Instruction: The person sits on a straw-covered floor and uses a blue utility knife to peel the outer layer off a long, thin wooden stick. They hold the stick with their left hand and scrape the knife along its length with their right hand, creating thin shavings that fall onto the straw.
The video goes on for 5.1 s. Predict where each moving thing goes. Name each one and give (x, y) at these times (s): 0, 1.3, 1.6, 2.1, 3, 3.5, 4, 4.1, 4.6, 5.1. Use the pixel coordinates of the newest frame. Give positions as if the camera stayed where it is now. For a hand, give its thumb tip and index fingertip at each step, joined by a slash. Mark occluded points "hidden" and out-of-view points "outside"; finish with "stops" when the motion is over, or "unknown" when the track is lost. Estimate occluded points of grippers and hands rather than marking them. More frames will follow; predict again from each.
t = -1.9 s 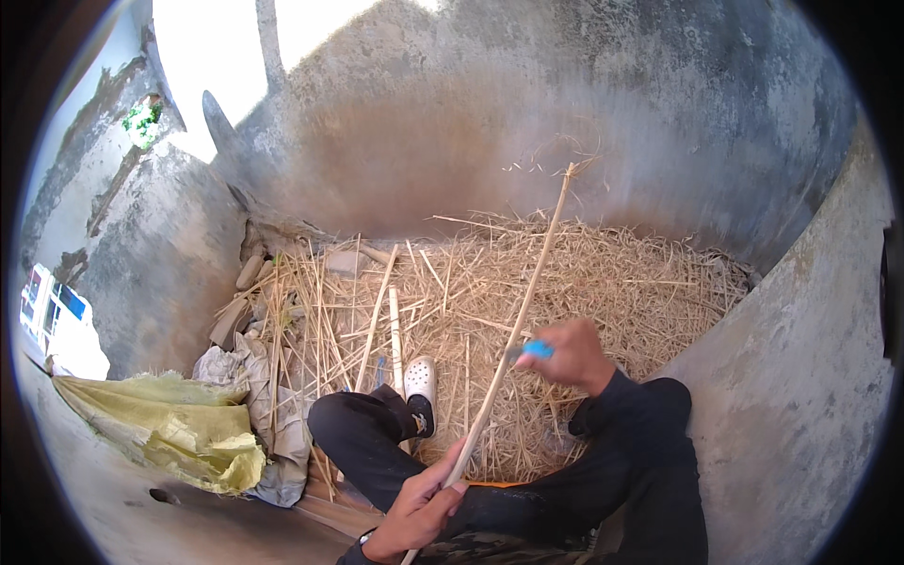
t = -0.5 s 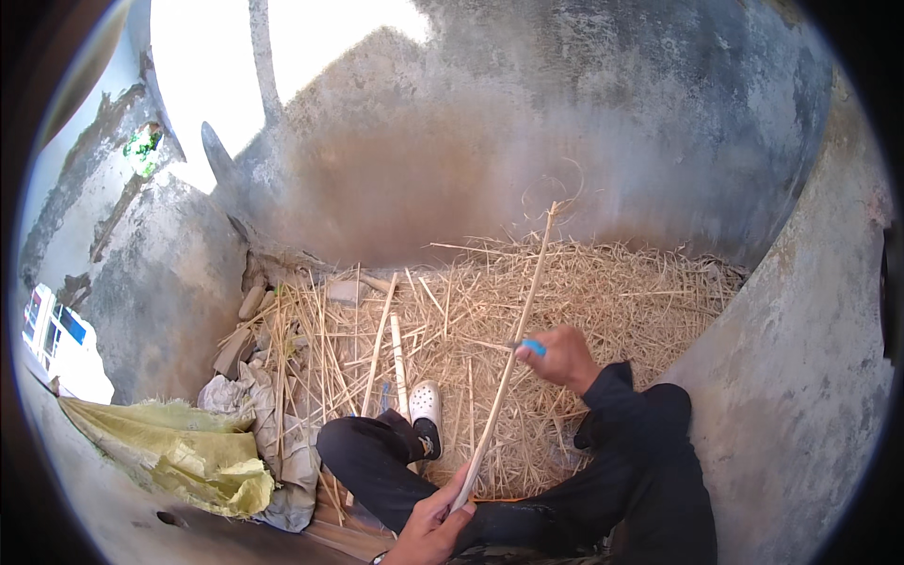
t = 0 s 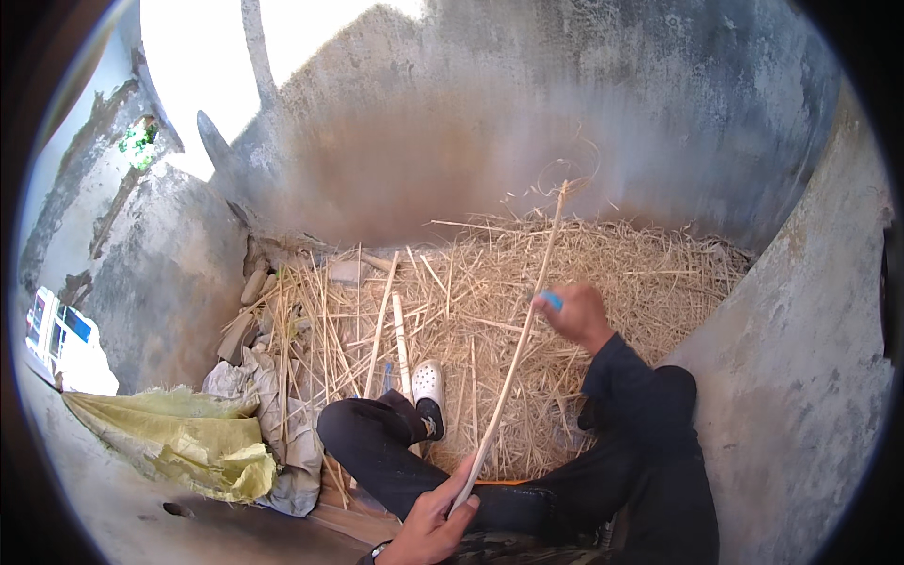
long thin wooden stick: (511, 374) (496, 359) (508, 369) (488, 364) (503, 370) (549, 374) (500, 366) stops
blue utility knife: (551, 299) (525, 357) (552, 296) (533, 326) (549, 288) (625, 223) (571, 288) (520, 356) (527, 336) (525, 339)
left hand: (475, 504)/(473, 458) (471, 464)/(466, 424) (476, 480)/(475, 437) (467, 462)/(462, 418) (471, 485)/(469, 441) (491, 498)/(500, 466) (465, 467)/(472, 431) (461, 463)/(468, 425) (473, 471)/(464, 427) (475, 482)/(467, 431)
right hand: (538, 296)/(562, 309) (501, 379)/(546, 354) (528, 304)/(563, 314) (508, 345)/(548, 333) (530, 289)/(561, 302) (609, 217)/(626, 232) (546, 280)/(565, 301) (504, 358)/(538, 352) (504, 357)/(542, 341) (501, 351)/(539, 346)

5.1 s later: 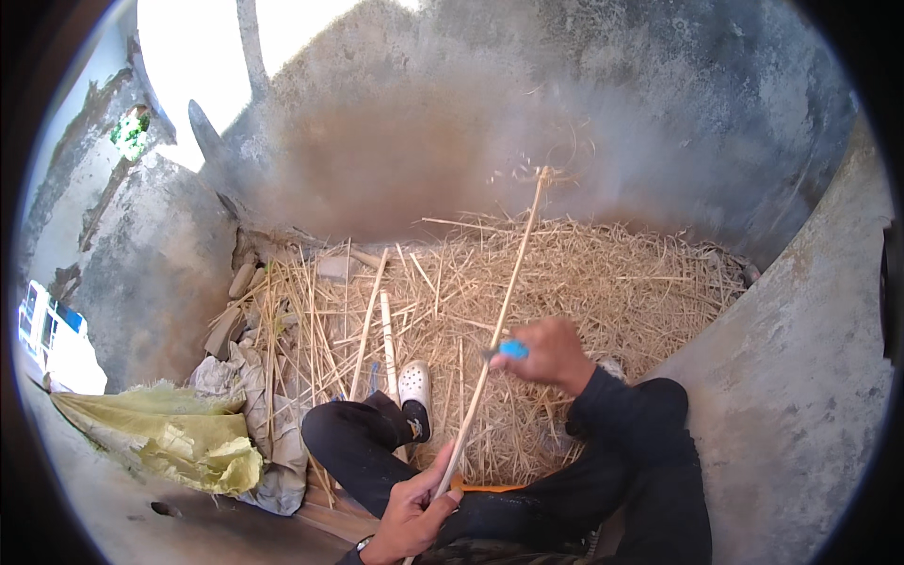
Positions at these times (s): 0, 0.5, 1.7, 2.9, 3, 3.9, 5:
long thin wooden stick: (484, 371) (493, 380) (493, 377) (516, 383) (498, 385) (539, 382) (491, 373)
blue utility knife: (513, 349) (549, 292) (552, 292) (576, 269) (538, 312) (617, 231) (519, 345)
left hand: (459, 495)/(452, 443) (456, 504)/(451, 455) (452, 499)/(457, 452) (468, 525)/(467, 465) (461, 526)/(459, 465) (471, 528)/(485, 480) (456, 506)/(458, 446)
right hand: (488, 362)/(528, 356) (527, 299)/(555, 315) (526, 290)/(553, 312) (549, 274)/(574, 297) (518, 320)/(546, 331) (600, 220)/(618, 246) (498, 357)/(534, 352)

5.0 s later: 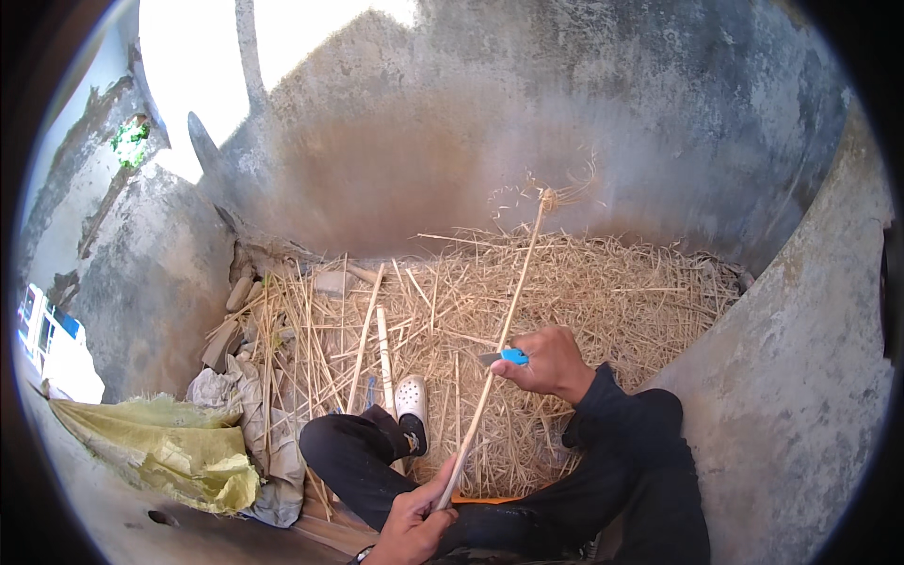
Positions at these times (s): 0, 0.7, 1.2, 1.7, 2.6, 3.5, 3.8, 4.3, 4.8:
long thin wooden stick: (487, 386) (494, 381) (491, 388) (525, 414) (485, 399) (490, 398) (502, 402) (514, 391) (509, 393)
blue utility knife: (514, 357) (546, 298) (548, 299) (613, 250) (518, 360) (533, 323) (571, 269) (599, 271) (581, 269)
left hand: (454, 516)/(455, 457) (446, 511)/(455, 460) (438, 525)/(449, 474) (451, 552)/(468, 503) (447, 510)/(462, 462) (448, 529)/(459, 475) (454, 536)/(465, 479) (456, 522)/(471, 472) (484, 438)/(500, 425)
right hand: (493, 369)/(530, 364) (517, 313)/(554, 327) (527, 303)/(556, 320) (590, 248)/(607, 267) (496, 376)/(531, 366) (512, 329)/(539, 332) (552, 272)/(576, 279) (593, 227)/(596, 272) (570, 242)/(568, 264)

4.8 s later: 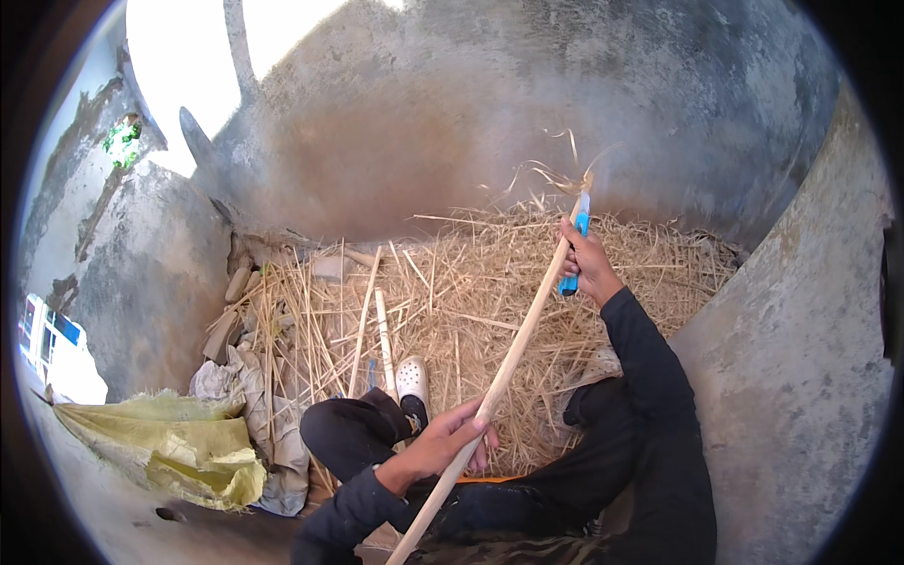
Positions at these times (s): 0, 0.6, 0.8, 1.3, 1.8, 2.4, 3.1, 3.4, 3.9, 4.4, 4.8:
long thin wooden stick: (507, 370) (475, 360) (466, 361) (474, 364) (513, 364) (482, 357) (496, 358) (501, 360) (513, 369) (521, 362) (479, 354)
blue utility knife: (576, 246) (519, 286) (496, 337) (526, 286) (587, 232) (533, 281) (554, 249) (560, 243) (579, 225) (553, 257) (524, 292)
left hand: (483, 415)/(499, 402) (466, 412)/(475, 390) (456, 425)/(463, 400) (459, 444)/(464, 414) (478, 468)/(481, 436) (463, 455)/(458, 419) (475, 461)/(471, 423) (477, 463)/(473, 422) (487, 469)/(484, 430) (484, 459)/(486, 425) (457, 453)/(455, 416)
right hand: (564, 219)/(563, 241) (500, 294)/(531, 298) (481, 341)/(511, 340) (509, 295)/(541, 293) (569, 225)/(584, 244) (514, 285)/(545, 290) (533, 258)/(564, 257) (542, 249)/(571, 251) (561, 224)/(584, 232) (597, 207)/(606, 245) (502, 301)/(537, 304)

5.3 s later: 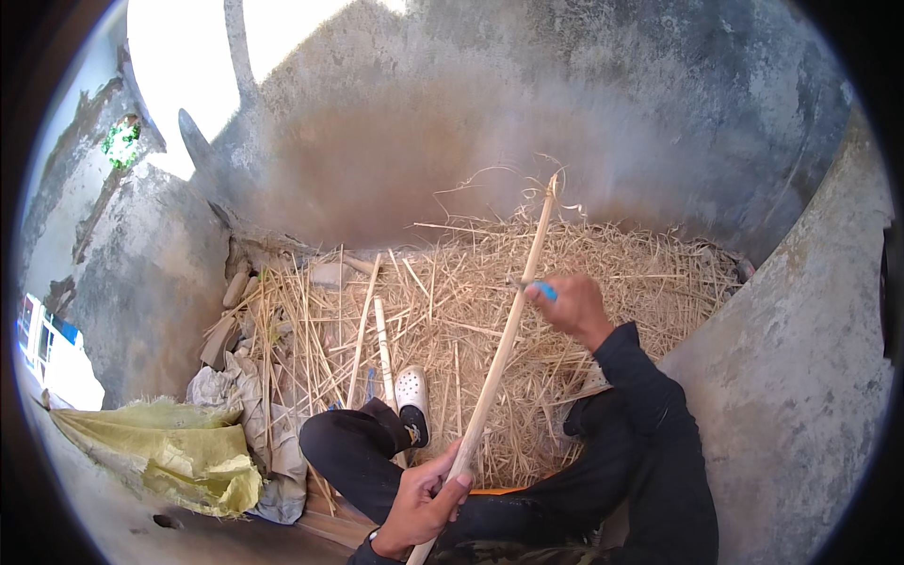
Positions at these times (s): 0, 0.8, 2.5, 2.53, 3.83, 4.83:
blue utility knife: (545, 290) (564, 263) (546, 298) (559, 287) (531, 320) (527, 330)
left hand: (469, 476)/(465, 437) (473, 493)/(468, 453) (460, 467)/(478, 444) (460, 466)/(478, 444) (464, 456)/(465, 421) (463, 477)/(466, 442)
right hand: (527, 290)/(551, 302) (544, 257)/(564, 278) (514, 311)/(543, 322) (518, 309)/(546, 322) (505, 338)/(546, 326) (513, 320)/(541, 326)

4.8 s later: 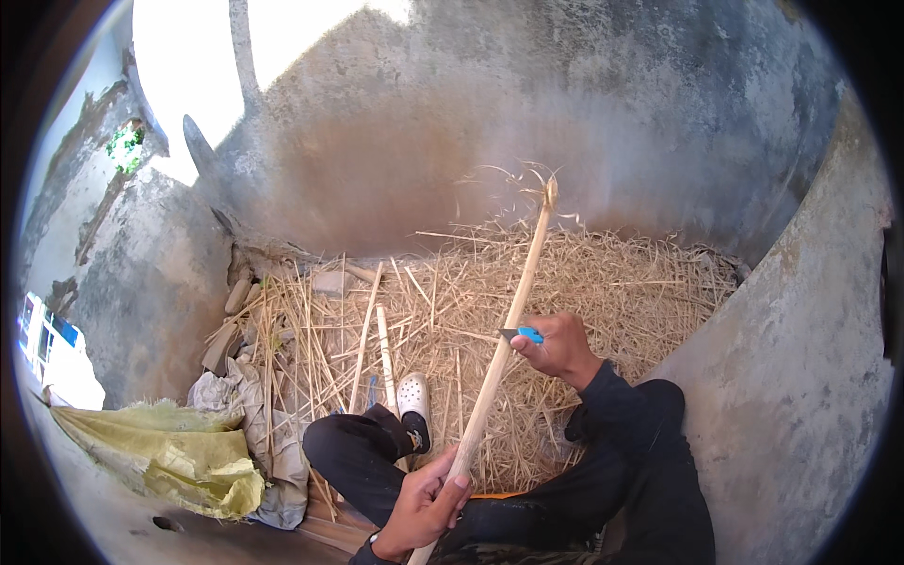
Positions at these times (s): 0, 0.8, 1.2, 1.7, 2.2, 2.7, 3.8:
long thin wooden stick: (493, 376) (503, 388) (548, 385) (489, 378) (520, 381) (489, 372) (515, 375)
blue utility knife: (528, 335) (565, 269) (621, 237) (529, 321) (585, 251) (529, 318) hidden
left hand: (467, 477)/(470, 443) (477, 487)/(477, 449) (502, 493)/(504, 459) (470, 468)/(470, 434) (482, 480)/(480, 441) (472, 477)/(467, 441) (477, 477)/(476, 443)
right hand: (515, 324)/(543, 331) (546, 272)/(572, 279) (597, 228)/(615, 251) (515, 324)/(549, 328) (549, 264)/(569, 288) (518, 309)/(544, 321) (577, 239)/(594, 268)

